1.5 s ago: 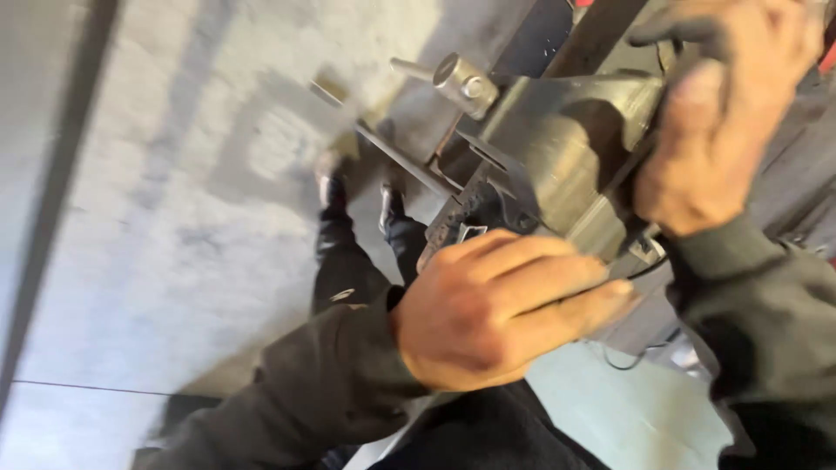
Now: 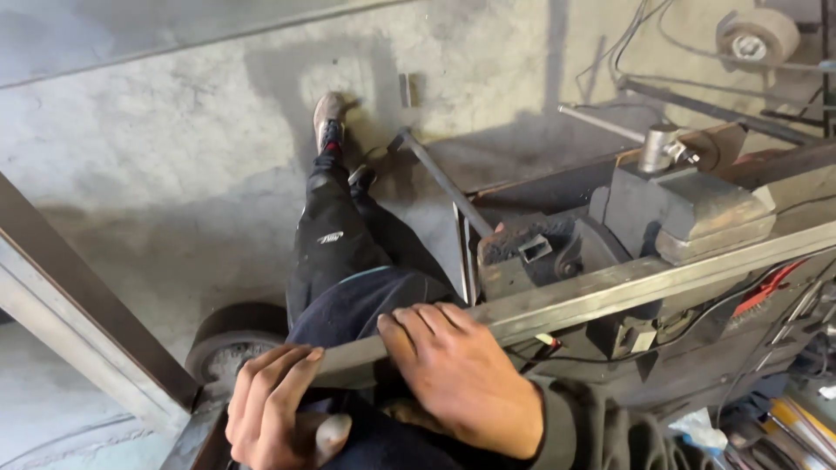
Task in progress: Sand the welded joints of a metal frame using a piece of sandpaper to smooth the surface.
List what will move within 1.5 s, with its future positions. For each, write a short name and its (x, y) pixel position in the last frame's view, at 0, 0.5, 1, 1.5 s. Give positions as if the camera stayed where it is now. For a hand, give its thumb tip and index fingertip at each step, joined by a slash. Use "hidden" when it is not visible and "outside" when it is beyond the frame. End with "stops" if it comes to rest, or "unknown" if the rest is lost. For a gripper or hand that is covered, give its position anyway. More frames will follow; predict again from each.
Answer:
dark piece of sandpaper: (392, 379) (394, 375) (504, 364) (614, 353)
left hand: (355, 415)/(317, 354) (335, 411)/(316, 348) (444, 339)/(450, 292) (589, 273)/(536, 327)
right hand: (388, 405)/(383, 312) (395, 355)/(375, 310) (392, 431)/(407, 359) (651, 408)/(676, 394)

